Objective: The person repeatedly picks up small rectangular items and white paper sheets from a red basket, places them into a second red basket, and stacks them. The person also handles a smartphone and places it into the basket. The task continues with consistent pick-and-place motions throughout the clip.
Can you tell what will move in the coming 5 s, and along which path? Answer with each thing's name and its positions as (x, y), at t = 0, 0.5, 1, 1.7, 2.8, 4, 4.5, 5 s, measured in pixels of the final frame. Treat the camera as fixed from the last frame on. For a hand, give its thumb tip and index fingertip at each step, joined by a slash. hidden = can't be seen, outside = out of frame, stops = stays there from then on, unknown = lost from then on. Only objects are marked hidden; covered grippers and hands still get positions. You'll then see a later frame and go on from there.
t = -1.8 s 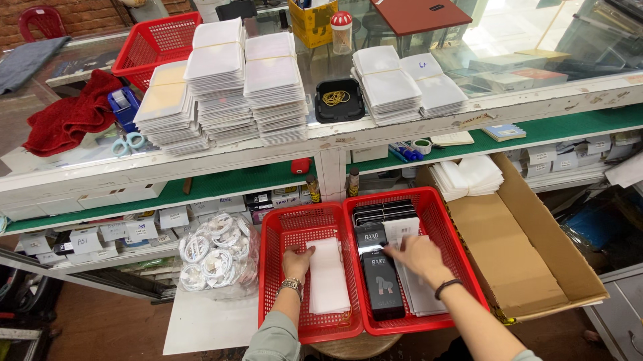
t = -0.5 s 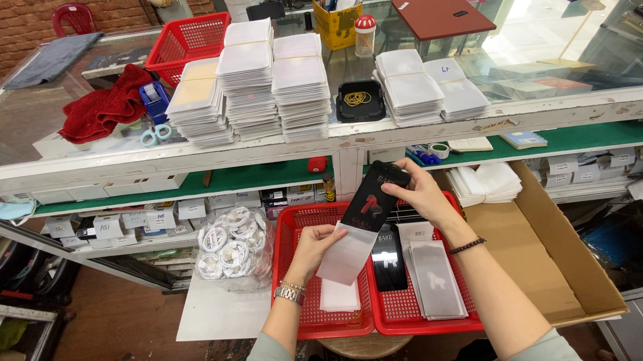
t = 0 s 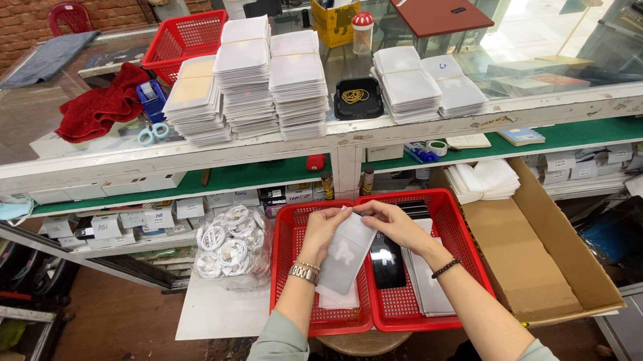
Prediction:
black screen protector: (347, 252) (428, 258) (434, 274) (434, 274) (434, 274) hidden hidden hidden
white paper sleeve: (346, 254) (428, 258) (434, 274) (434, 274) (434, 274) hidden hidden hidden
black screen protector: (387, 261) (387, 261) (385, 256) (393, 192) (355, 237) (432, 275) stops
white paper sleeve: (340, 299) (337, 271) (339, 270) (335, 234) (351, 247) (432, 275) stops
black screen protector: hidden hidden hidden (387, 258) (387, 258) (386, 263) (391, 177) (376, 179)
white paper sleeve: hidden hidden hidden (336, 285) (336, 285) (339, 272) (342, 252) (344, 241)
left hand: (350, 210)/(351, 212) (330, 226)/(316, 225) (332, 242)/(324, 246) (337, 223)/(338, 223) (349, 215)/(354, 219) (335, 246)/(325, 249) (343, 232)/(341, 233) (345, 232)/(341, 233)
right hand: (363, 219)/(354, 207) (426, 225)/(417, 216) (374, 246)/(398, 244) (403, 183)/(401, 174) (373, 213)/(372, 204) (378, 248)/(395, 243) (403, 172)/(403, 166) (392, 174)/(390, 168)

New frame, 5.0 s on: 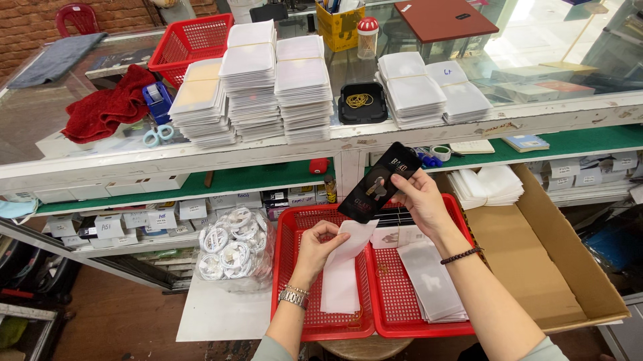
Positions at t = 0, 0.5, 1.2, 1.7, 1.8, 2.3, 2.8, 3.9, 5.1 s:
black screen protector: (379, 183) (368, 203) (377, 208) (403, 245) (423, 266) hidden hidden hidden hidden
white paper sleeve: (347, 246) (349, 251) (368, 238) (405, 245) (425, 266) hidden hidden hidden hidden
stack of sleeved screen protectors: (433, 283) (433, 283) (433, 283) (433, 283) (433, 283) (428, 282) (423, 279) (424, 239) (348, 218)
left hand: (347, 236)/(343, 237) (342, 227)/(345, 226) (367, 225)/(369, 231) (389, 217)/(375, 216) (404, 228)/(387, 227) (426, 261)/(415, 268) (420, 266)/(413, 263) (418, 257)/(404, 219) (345, 213)/(346, 210)
right hand: (395, 179)/(393, 172) (377, 198)/(375, 186) (391, 192)/(386, 169) (409, 222)/(402, 207) (418, 236)/(406, 219) (416, 261)/(437, 245) (418, 256)/(435, 250) (445, 220)/(423, 215) (378, 235)/(378, 234)

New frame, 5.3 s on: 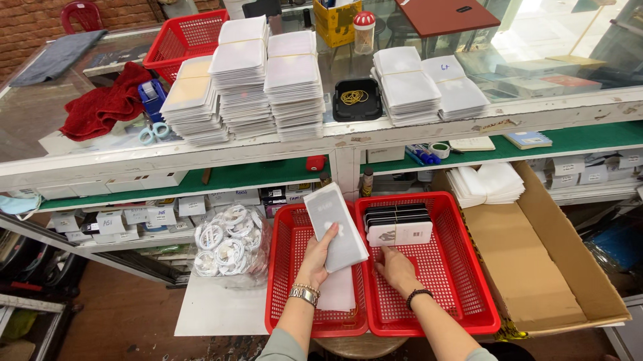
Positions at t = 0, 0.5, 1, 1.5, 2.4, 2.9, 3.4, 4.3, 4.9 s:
stack of sleeved screen protectors: (336, 227) (327, 224) (305, 224) (313, 239) (312, 243) (331, 230) (320, 242) (359, 218) (482, 120)
thin rubber band: hidden (382, 259) (344, 245) (338, 230) (354, 222) (353, 221) (353, 219) (359, 217) hidden
left hand: (336, 223)/(340, 222) (326, 219)/(332, 219) (301, 218)/(314, 218) (309, 233)/(327, 229) (309, 239)/(325, 231) (326, 224)/(340, 223) (320, 235)/(333, 234) (353, 209)/(349, 202) (439, 170)/(434, 153)
right hand: (370, 258)/(378, 253) (376, 261)/(378, 257) (348, 246)/(349, 245) (342, 229)/(343, 231) (355, 212)/(358, 217) (348, 217)/(351, 226) (392, 185)/(369, 194) (376, 224)/(373, 219) (488, 151)/(491, 135)

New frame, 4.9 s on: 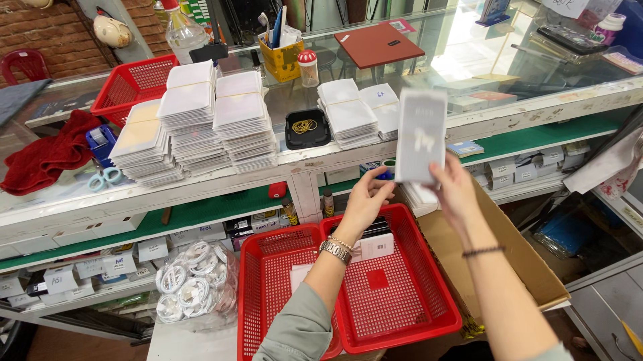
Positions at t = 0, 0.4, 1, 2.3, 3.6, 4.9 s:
stack of sleeved screen protectors: (421, 136) (387, 102) (392, 103) stops
bundle of white-backed screen protectors: (370, 248) (370, 248) (363, 249) (340, 255) (320, 259) (361, 292)
white paper sleeve: (301, 279) (301, 279) (301, 279) (301, 279) (301, 279) (304, 297)
left hand: (392, 185)/(387, 169) (346, 205)/(348, 197) (337, 242)/(333, 227) (346, 262)/(352, 242) (327, 250)/(327, 245) (311, 261)/(312, 269)
right hand: (431, 163)/(433, 148) (401, 99)/(410, 92) (366, 257)/(359, 233) (349, 243)/(352, 230) (322, 242)/(316, 247) (366, 243)/(369, 233)

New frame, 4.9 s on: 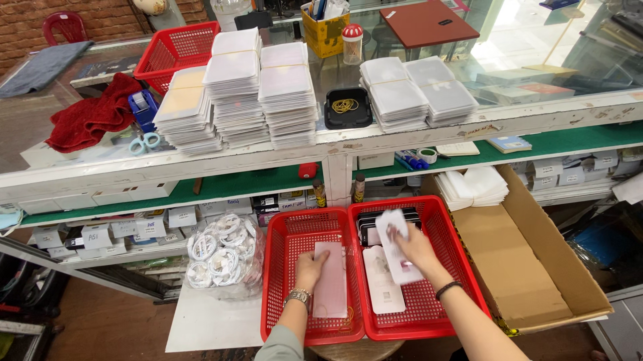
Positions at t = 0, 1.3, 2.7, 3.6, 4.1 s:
white-backed screen protector: (399, 246) (361, 214) (418, 277) stops
white paper sleeve: (330, 279) (343, 265) (418, 277) stops
white-backed screen protector: hidden (384, 280) (388, 271) (363, 200) (360, 216)
white paper sleeve: hidden (330, 306) (331, 286) (333, 254) (339, 262)
left hand: (333, 244)/(333, 252) (351, 240)/(354, 242) (334, 252)/(331, 254) (333, 228)/(338, 231) (343, 233)/(347, 235)
right hand: (391, 232)/(394, 223) (370, 204)/(379, 175) (381, 260)/(395, 245) (370, 201)/(371, 196) (366, 212)/(365, 195)

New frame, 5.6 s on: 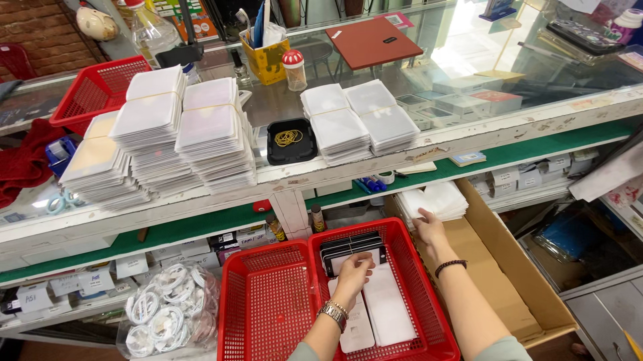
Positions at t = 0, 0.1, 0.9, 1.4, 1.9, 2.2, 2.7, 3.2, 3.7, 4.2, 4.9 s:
bundle of white paper sleeves: (432, 204) (431, 205) (440, 220) (362, 225) (306, 264) (292, 287) (288, 307) (273, 284) (282, 295) (282, 310) (282, 310)
white paper sleeve: hidden hidden hidden hidden hidden hidden hidden hidden hidden (285, 286) (301, 282)
white-backed screen protector: (354, 321) (354, 321) (354, 321) (354, 321) (354, 321) (354, 321) (354, 321) (354, 321) (354, 321) (347, 313) (332, 227)
left hand: (372, 254)/(375, 251) (369, 253)/(373, 251) (351, 243)/(356, 243) (330, 209)/(348, 222) (307, 257)/(321, 256) (298, 286)/(299, 263) (287, 316)/(299, 288) (282, 277)/(272, 270) (273, 281)/(254, 276) (272, 274)/(267, 274) (301, 271)/(300, 266)
right hand: (406, 211)/(412, 199) (417, 205)/(417, 201) (426, 216)/(440, 211) (385, 247)/(380, 233) (334, 265)/(337, 260) (317, 288)/(327, 290) (317, 229)/(313, 239) (304, 298)/(307, 294) (366, 250)/(368, 245) (346, 288)/(368, 280) (364, 211)/(367, 201)

